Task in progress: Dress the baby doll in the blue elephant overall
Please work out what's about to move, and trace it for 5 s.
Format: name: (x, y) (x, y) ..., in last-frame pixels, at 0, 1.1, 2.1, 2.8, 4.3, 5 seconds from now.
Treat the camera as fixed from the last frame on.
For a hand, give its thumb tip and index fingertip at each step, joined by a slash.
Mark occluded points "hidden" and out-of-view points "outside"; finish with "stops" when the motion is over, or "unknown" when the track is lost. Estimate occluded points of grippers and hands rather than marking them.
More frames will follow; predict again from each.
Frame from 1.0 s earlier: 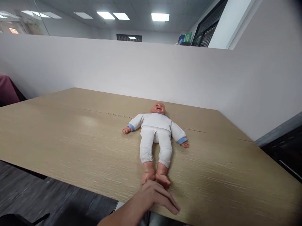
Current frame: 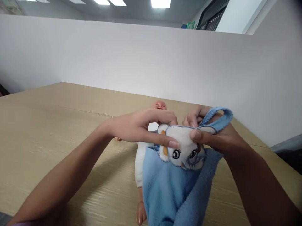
blue elephant overall: (178, 179) (170, 168) (167, 161) (172, 168) (171, 156) (169, 223)
left hand: (178, 151)/(172, 143) (170, 131)/(175, 119) (149, 158)/(149, 146) (150, 159)/(146, 144) (149, 155)/(146, 147) (155, 210)/(154, 181)
right hand: (189, 136)/(192, 130) (190, 164)/(173, 137) (179, 168)/(162, 138) (188, 167)/(164, 140) (182, 168)/(166, 157) (164, 215)/(155, 194)

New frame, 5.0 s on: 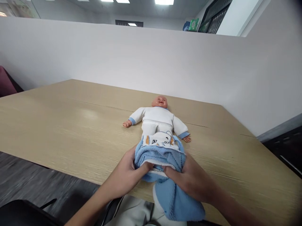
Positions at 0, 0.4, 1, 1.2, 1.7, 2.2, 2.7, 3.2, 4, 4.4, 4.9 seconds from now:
blue elephant overall: (165, 168) (159, 165) (156, 175) (154, 176) (154, 172) (155, 152) (161, 156) (165, 158) (168, 157) (167, 158) (169, 159)
left hand: (156, 159)/(155, 148) (152, 153)/(151, 153) (142, 169)/(142, 164) (141, 172)/(141, 167) (142, 172)/(142, 157) (143, 148)/(145, 138) (145, 149)/(143, 136) (163, 148)/(162, 140) (163, 158)/(167, 148) (170, 148)/(174, 147) (169, 153)/(173, 154)
right hand: (162, 164)/(156, 155) (158, 160)/(155, 149) (156, 168)/(151, 162) (155, 170)/(151, 162) (156, 173)/(151, 161) (155, 159)/(152, 142) (173, 152)/(173, 148) (179, 148)/(179, 145) (187, 145)/(178, 146) (179, 168)/(165, 149) (183, 160)/(168, 152)

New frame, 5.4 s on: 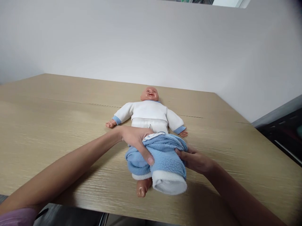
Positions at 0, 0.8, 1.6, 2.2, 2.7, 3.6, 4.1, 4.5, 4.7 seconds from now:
baby doll in white bodysuit: (150, 122) (150, 122) (150, 122) (150, 122) (150, 122) (150, 122) (148, 118) (147, 117) (146, 116)
blue elephant overall: (160, 159) (158, 153) (165, 176) (162, 172) (162, 165) (155, 152) (152, 149) (149, 147) (148, 144)
left hand: (146, 170)/(157, 161) (150, 164)/(160, 156) (159, 174)/(167, 154) (156, 177)/(163, 151) (158, 172)/(169, 147) (139, 149)/(144, 138) (136, 132)/(136, 133) (133, 126)/(133, 125) (137, 116)/(136, 113)
right hand: (175, 151)/(164, 150) (165, 152)/(161, 142) (173, 186)/(179, 186) (172, 184)/(170, 171) (172, 175)/(178, 165) (173, 137)/(173, 138) (165, 129)/(162, 129) (164, 128)/(162, 132) (163, 121)/(163, 124)

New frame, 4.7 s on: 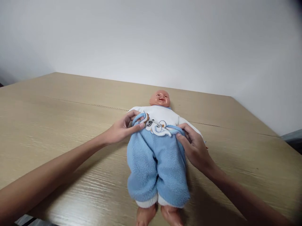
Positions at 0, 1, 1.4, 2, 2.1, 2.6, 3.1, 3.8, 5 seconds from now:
blue elephant overall: (158, 158) (154, 155) (154, 149) (156, 155) (157, 155) (155, 158) (154, 157) (152, 156) (154, 154)
left hand: (146, 124)/(144, 120) (131, 137)/(137, 129) (134, 127)/(138, 127) (139, 127)/(140, 128) (138, 127)/(138, 129) (136, 119)/(134, 126) (140, 118)/(139, 123) (137, 119)/(140, 121) (137, 126)/(137, 130)
right hand: (176, 132)/(175, 135) (178, 153)/(172, 133) (182, 132)/(172, 129) (181, 129)/(167, 128) (179, 130)/(167, 126) (179, 135)/(177, 135) (173, 130)/(169, 126) (175, 128)/(171, 122) unknown

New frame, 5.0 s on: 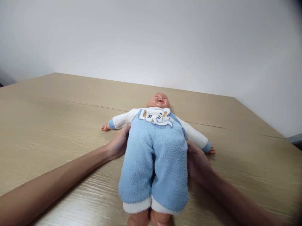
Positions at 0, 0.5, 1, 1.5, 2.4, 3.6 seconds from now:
blue elephant overall: (155, 157) (153, 157) (152, 158) (152, 162) (153, 161) hidden
left hand: (137, 128)/(138, 131) (136, 124)/(138, 126) (128, 122)/(134, 118) (132, 122)/(130, 124) (131, 119)/(131, 118) unknown

